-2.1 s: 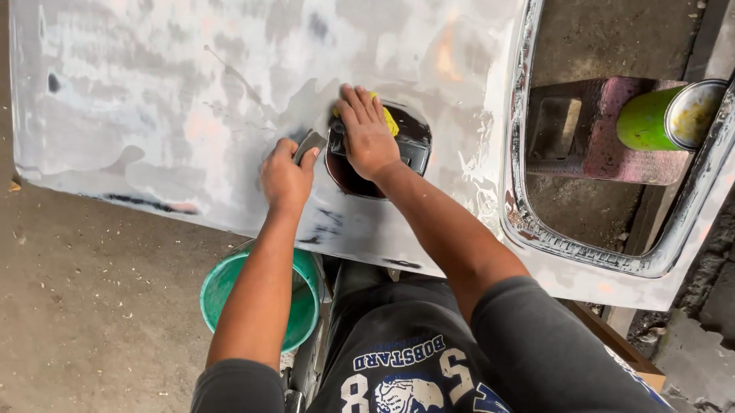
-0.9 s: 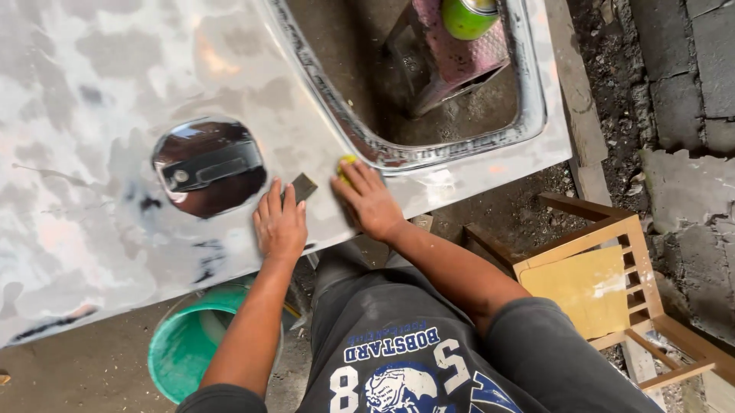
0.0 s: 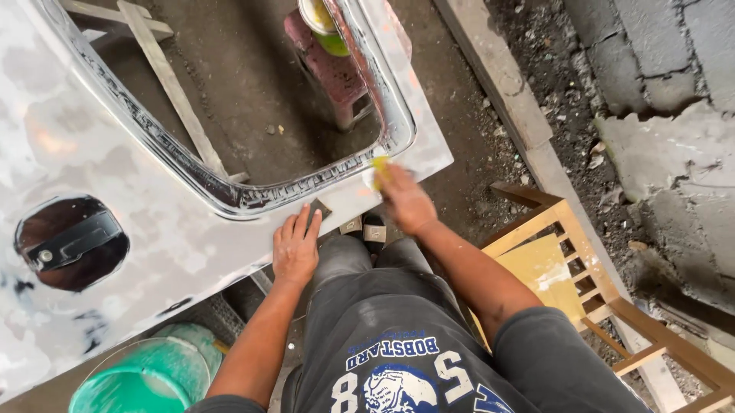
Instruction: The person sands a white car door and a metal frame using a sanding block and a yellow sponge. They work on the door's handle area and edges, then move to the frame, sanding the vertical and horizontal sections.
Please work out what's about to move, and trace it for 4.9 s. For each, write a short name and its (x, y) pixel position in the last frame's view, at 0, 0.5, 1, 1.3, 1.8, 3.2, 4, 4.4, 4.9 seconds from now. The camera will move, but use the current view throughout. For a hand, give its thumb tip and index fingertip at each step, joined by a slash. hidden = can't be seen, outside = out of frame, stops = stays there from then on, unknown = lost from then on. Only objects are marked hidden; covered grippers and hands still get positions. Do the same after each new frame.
yellow and gray wiping cloth: (380, 172) (408, 144) (420, 73) (411, 46) (367, 0) outside outside outside outside
gray sanding block: (317, 212) (391, 169) (427, 104) (420, 80) (382, 30) outside outside outside outside
left hand: (310, 238)/(317, 210) (381, 191)/(392, 168) (432, 126)/(427, 102) (428, 103)/(419, 80) (398, 45)/(387, 25) outside outside outside outside
right hand: (385, 195)/(376, 171) (414, 167)/(405, 146) (448, 86)/(420, 77) (440, 59)/(411, 48) (404, 11)/(368, 1) outside outside outside outside

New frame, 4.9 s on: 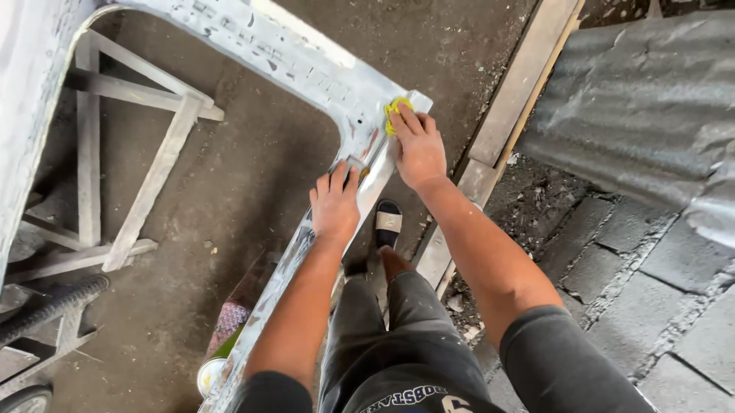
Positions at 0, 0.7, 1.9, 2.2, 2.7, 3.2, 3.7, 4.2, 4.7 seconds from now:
yellow and gray wiping cloth: (399, 114) (358, 134) (351, 142) (355, 143) (368, 115) (372, 124) (351, 201) (300, 284) (308, 273)
gray sanding block: (354, 170) (338, 193) (361, 165) (362, 164) (367, 146) (362, 139) (306, 197) (303, 227) (290, 252)
left hand: (349, 195)/(354, 170) (333, 218)/(335, 196) (374, 159)/(357, 171) (372, 153)/(357, 167) (371, 127)/(368, 149) (353, 102)/(394, 163) (354, 182)/(344, 205) (299, 263)/(295, 287) (311, 249)/(304, 277)
right hand: (400, 142)/(392, 114) (367, 163)/(352, 138) (368, 141)/(343, 142) (377, 137)/(353, 152) (359, 137)/(351, 165) (353, 126)/(347, 147) (318, 184)/(301, 192) (310, 216)/(291, 236) (298, 240)/(283, 256)

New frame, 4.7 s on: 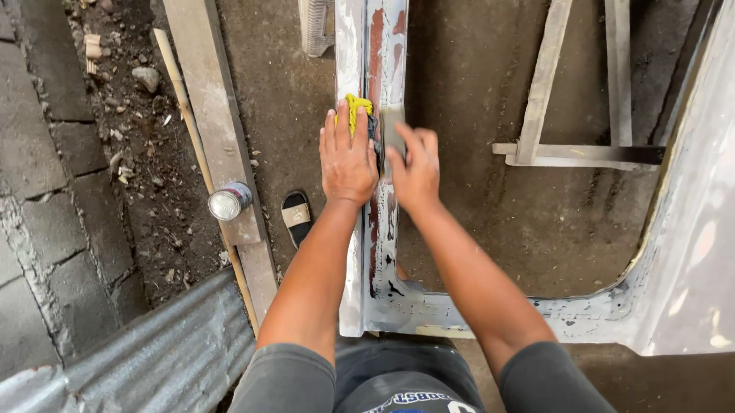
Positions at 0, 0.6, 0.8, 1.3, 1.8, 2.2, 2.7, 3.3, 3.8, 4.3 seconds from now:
gray sanding block: (393, 133) (395, 93) (390, 103) (396, 104) (397, 71) (396, 111) (392, 163) (390, 172) (398, 204) (401, 185)
right hand: (390, 152)/(399, 126) (390, 113)/(402, 84) (389, 127)/(393, 94) (394, 125)/(402, 93) (394, 90)/(404, 56) (393, 127)/(401, 98) (389, 178)/(397, 151) (390, 190)/(397, 164) (395, 217)/(404, 192) (396, 202)/(406, 175)

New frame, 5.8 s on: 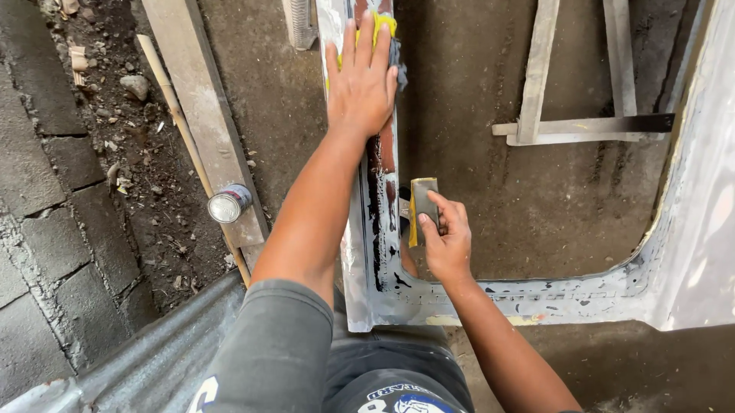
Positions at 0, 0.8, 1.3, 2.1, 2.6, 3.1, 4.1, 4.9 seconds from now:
yellow and gray wiping cloth: (379, 34) (354, 137) (353, 83) (354, 92) (354, 95) (352, 95) (360, 159) (372, 298)
gray sanding block: (424, 206) (391, 142) (390, 145) (381, 49) (395, 193) (385, 104) (387, 166) (407, 304)
left hand: (393, 76)/(382, 34) (369, 160)/(347, 130) (365, 119)/(350, 78) (364, 131)/(349, 92) (362, 131)/(347, 93) (361, 131)/(346, 94) (368, 192)/(359, 160) (365, 326)/(372, 301)
right hand: (421, 218)/(427, 196) (388, 154)/(395, 127) (389, 156)/(395, 126) (381, 64)/(385, 34) (397, 203)/(403, 182) (385, 118)/(389, 91) (387, 178)/(394, 157) (420, 315)/(414, 302)

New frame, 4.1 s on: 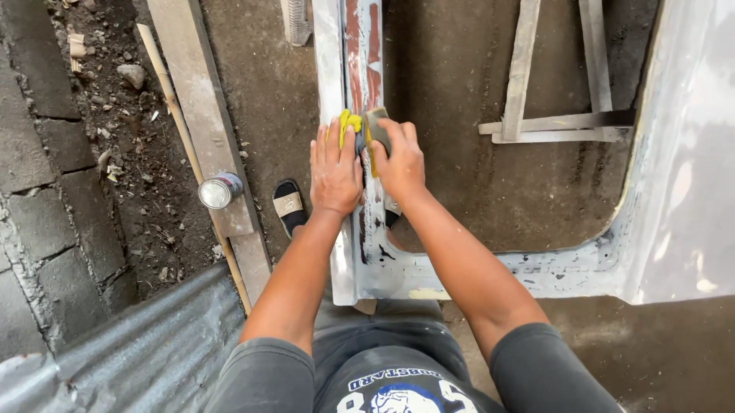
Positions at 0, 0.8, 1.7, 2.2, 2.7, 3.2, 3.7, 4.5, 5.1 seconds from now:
yellow and gray wiping cloth: (350, 126) (360, 270) (438, 285) (445, 293) (460, 296) (460, 295) (464, 290) (461, 266) (578, 313)
gray sanding block: (377, 132) (395, 270) (536, 295) (547, 297) (562, 295) (545, 301) (530, 299) (521, 302) (606, 319)
left hand: (358, 160)/(350, 127) (353, 299)/(361, 273) (453, 302)/(449, 284) (451, 312)/(451, 290) (461, 317)/(465, 294) (461, 317)/(462, 292) (466, 309)/(465, 287) (455, 284)/(459, 271) (558, 329)/(579, 295)
right hand: (376, 144)/(383, 122) (407, 281)/(401, 267) (539, 305)/(533, 298) (541, 316)/(552, 297) (569, 308)/(567, 296) (552, 312)/(549, 303) (543, 306)/(533, 300) (532, 313)/(527, 303) (618, 330)/(617, 322)

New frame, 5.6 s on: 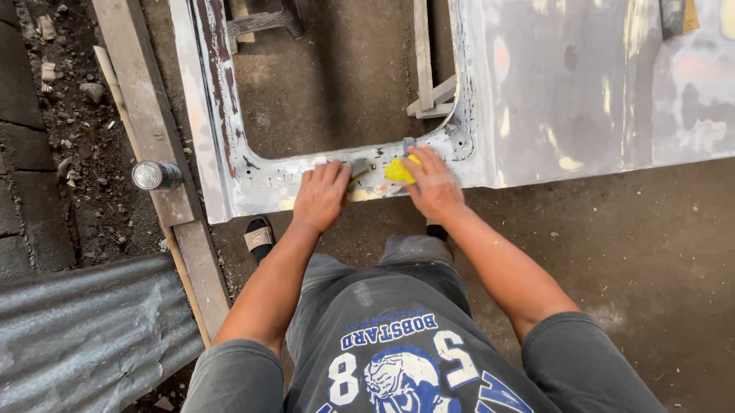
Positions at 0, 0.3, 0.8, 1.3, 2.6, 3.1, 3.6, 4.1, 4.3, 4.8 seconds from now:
yellow and gray wiping cloth: (404, 168) (426, 147) (439, 141) (439, 142) (423, 144) (423, 144) (432, 144) (379, 152) (433, 137) (430, 137)
gray sanding block: (354, 173) (368, 176) (375, 177) (389, 175) (376, 178) (347, 181) (357, 183) (363, 184) (409, 177) (395, 172)
left hand: (340, 187)/(345, 165) (355, 199)/(359, 174) (357, 195)/(366, 169) (373, 190)/(383, 166) (364, 195)/(378, 173) (341, 205)/(355, 182) (342, 201)/(357, 178) (345, 206)/(363, 183) (401, 197)/(416, 175) (391, 193)/(407, 171)
right hand: (404, 185)/(403, 160) (413, 164)/(421, 138) (431, 156)/(436, 135) (432, 156)/(436, 132) (414, 161)/(412, 143) (412, 161)/(411, 143) (426, 155)/(428, 140) (380, 165)/(377, 153) (423, 151)/(426, 135) (419, 152)/(424, 130)

